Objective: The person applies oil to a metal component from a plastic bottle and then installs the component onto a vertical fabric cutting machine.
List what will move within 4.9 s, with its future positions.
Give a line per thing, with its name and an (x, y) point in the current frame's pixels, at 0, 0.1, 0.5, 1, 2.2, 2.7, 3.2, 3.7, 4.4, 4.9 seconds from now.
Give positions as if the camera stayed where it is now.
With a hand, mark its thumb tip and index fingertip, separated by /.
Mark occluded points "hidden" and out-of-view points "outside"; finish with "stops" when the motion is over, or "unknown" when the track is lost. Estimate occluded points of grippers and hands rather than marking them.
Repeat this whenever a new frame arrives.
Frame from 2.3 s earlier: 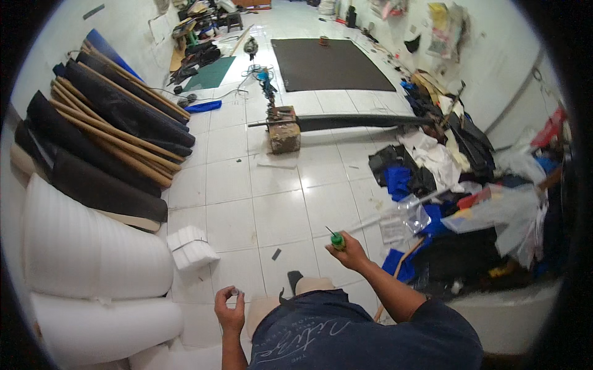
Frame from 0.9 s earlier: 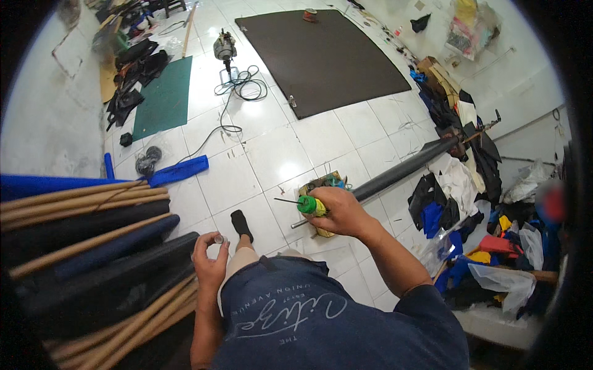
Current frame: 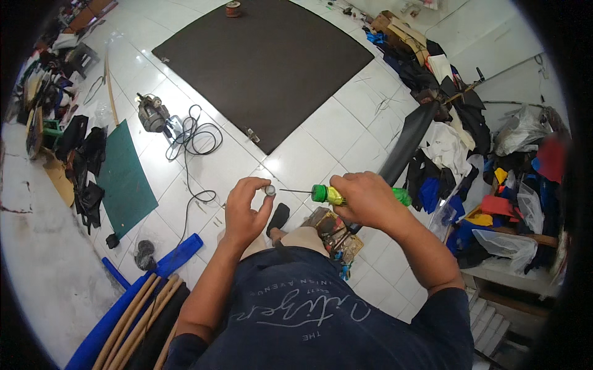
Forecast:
green plastic oil bottle with nozzle: (362, 196) (369, 178) (380, 119) (399, 75) (411, 55) (413, 54) (420, 57) (425, 61) (449, 61) (481, 85)
small clear cylindrical component with metal rim: (270, 191) (274, 170) (295, 111) (312, 84) (329, 73) (329, 71) (330, 69) (336, 69) (381, 64) (426, 78)
left hand: (270, 196)/(267, 183) (274, 176)/(272, 164) (293, 119)/(296, 107) (311, 90)/(316, 79) (328, 80)/(332, 70) (329, 78)/(331, 67) (332, 76)/(331, 64) (335, 76)/(338, 62) (380, 69)/(383, 60) (424, 82)/(428, 75)
right hand: (340, 205)/(340, 190) (346, 186)/(345, 172) (352, 127)/(351, 111) (365, 77)/(365, 77) (376, 61)/(378, 63) (378, 61)/(381, 62) (387, 66)/(385, 61) (395, 68)/(393, 63) (426, 64)/(426, 63) (463, 84)/(461, 82)

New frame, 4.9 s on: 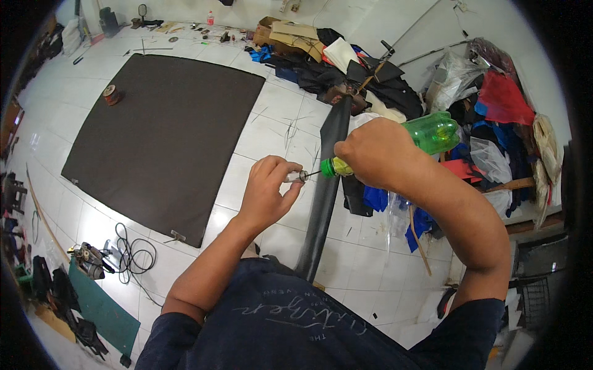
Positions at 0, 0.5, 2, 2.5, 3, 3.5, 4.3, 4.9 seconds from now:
green plastic oil bottle with nozzle: (392, 146) (404, 127) (401, 60) (400, 56) (403, 54) stops
small clear cylindrical component with metal rim: (296, 177) (319, 148) (352, 75) (350, 73) (354, 72) stops
left hand: (297, 184)/(299, 171) (322, 154)/(322, 142) (350, 80)/(352, 69) (350, 78)/(350, 70) (354, 76)/(350, 70) (353, 76)/(350, 70) (356, 77)/(352, 69) (352, 73)/(350, 68)
right hand: (358, 161)/(356, 157) (380, 137)/(375, 135) (389, 67)/(386, 66) (388, 65)/(384, 62) (391, 61)/(388, 60) (392, 60)/(389, 58) stops

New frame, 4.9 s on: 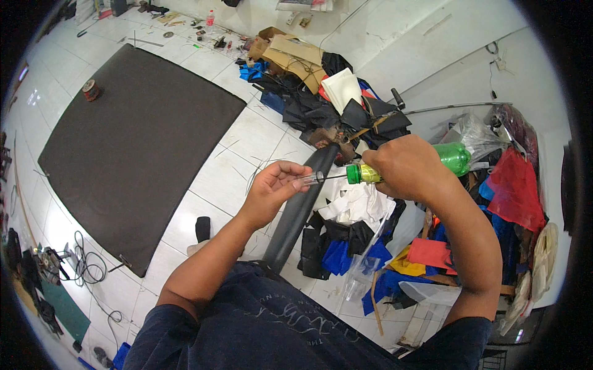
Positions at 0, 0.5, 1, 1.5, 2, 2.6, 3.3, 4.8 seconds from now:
green plastic oil bottle with nozzle: (410, 166) (409, 165) (410, 160) (409, 153) (408, 151) (409, 147) (411, 142) (376, 83)
small clear cylindrical component with metal rim: (310, 179) (311, 182) (310, 175) (310, 168) (307, 170) (311, 168) (311, 166) (266, 108)
left hand: (300, 183)/(303, 170) (302, 189)/(308, 172) (295, 173)/(304, 166) (291, 168)/(300, 173) (288, 166)/(298, 172) (292, 163)/(302, 168) (291, 162)/(303, 167) (257, 122)/(252, 104)
right hand: (384, 180)/(381, 168) (383, 178)/(380, 168) (383, 174)/(379, 162) (383, 163)/(374, 150) (383, 159)/(371, 148) (382, 164)/(360, 140) (383, 161)/(378, 143) (343, 106)/(344, 86)

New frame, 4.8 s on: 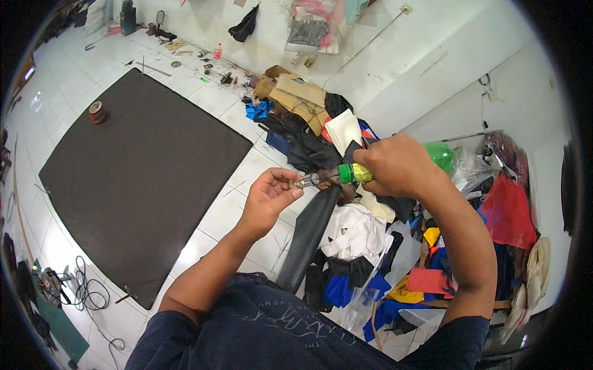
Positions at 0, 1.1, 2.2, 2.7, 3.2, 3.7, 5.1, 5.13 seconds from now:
green plastic oil bottle with nozzle: (398, 165) (350, 110) (353, 114) (350, 110) (352, 105) (372, 93) (388, 92) (388, 92)
small clear cylindrical component with metal rim: (307, 181) (261, 146) (263, 150) (262, 146) (275, 141) (313, 122) (337, 114) (337, 114)
left hand: (299, 193)/(293, 176) (255, 157)/(251, 144) (257, 161)/(252, 147) (254, 156)/(251, 144) (264, 148)/(265, 140) (304, 126)/(304, 123) (334, 121)/(327, 113) (334, 122)/(327, 113)
right hand: (372, 184)/(373, 166) (324, 136)/(321, 117) (327, 139)/(326, 122) (328, 135)/(324, 116) (331, 128)/(328, 110) (357, 109)/(355, 99) (375, 104)/(373, 94) (375, 104)/(373, 95)

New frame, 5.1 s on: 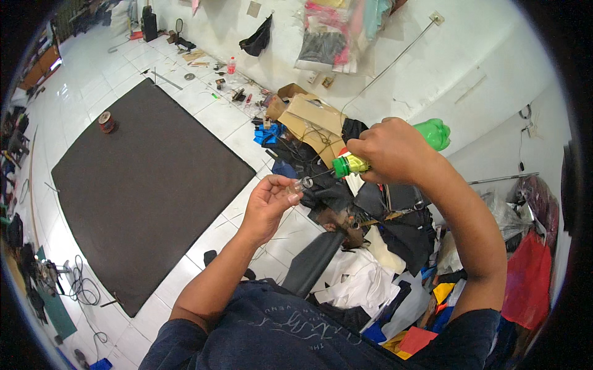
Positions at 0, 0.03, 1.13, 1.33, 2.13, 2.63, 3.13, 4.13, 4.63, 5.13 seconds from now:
green plastic oil bottle with nozzle: (393, 150) (392, 149) (401, 154) (402, 154) (397, 153) (397, 151) (390, 142) (315, 152) (299, 138) (271, 99)
small clear cylindrical component with metal rim: (302, 185) (302, 185) (307, 187) (308, 187) (308, 189) (307, 187) (299, 181) (236, 127) (231, 74) (214, 47)
left hand: (295, 197)/(288, 182) (295, 197)/(288, 183) (300, 197)/(296, 183) (299, 197)/(297, 184) (294, 193)/(302, 188) (292, 191)/(300, 187) (286, 188)/(295, 180) (229, 134)/(233, 126) (233, 78)/(228, 72) (218, 49)/(215, 46)
right hand: (367, 170)/(366, 154) (367, 169)/(366, 154) (377, 172)/(375, 160) (378, 173)/(377, 160) (375, 171)/(373, 159) (373, 172)/(371, 158) (368, 161)/(365, 150) (302, 146)/(312, 145) (292, 141)/(298, 139) (269, 105)/(276, 104)

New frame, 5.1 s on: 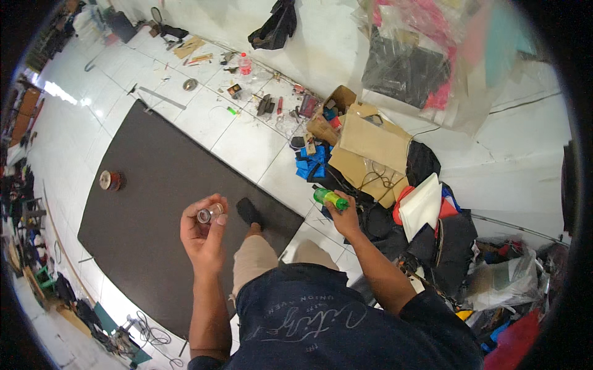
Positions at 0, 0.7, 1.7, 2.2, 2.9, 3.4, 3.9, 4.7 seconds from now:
green plastic oil bottle with nozzle: (331, 199) (333, 112) (341, 109) (338, 101) hidden hidden hidden hidden
small clear cylindrical component with metal rim: (209, 214) (225, 106) (260, 86) (248, 86) (183, 215) (196, 358) outside outside
left hand: (221, 218)/(208, 202) (232, 110)/(227, 101) (266, 89)/(257, 85) (253, 88)/(247, 84) (185, 211)/(174, 208) (198, 354)/(192, 361) outside outside
right hand: (327, 204)/(335, 192) (333, 115)/(343, 118) (334, 111)/(346, 111) (333, 114)/(338, 114) (277, 137)/(282, 135) (224, 189)/(230, 183) (146, 266)/(145, 252) (192, 334)/(191, 324)

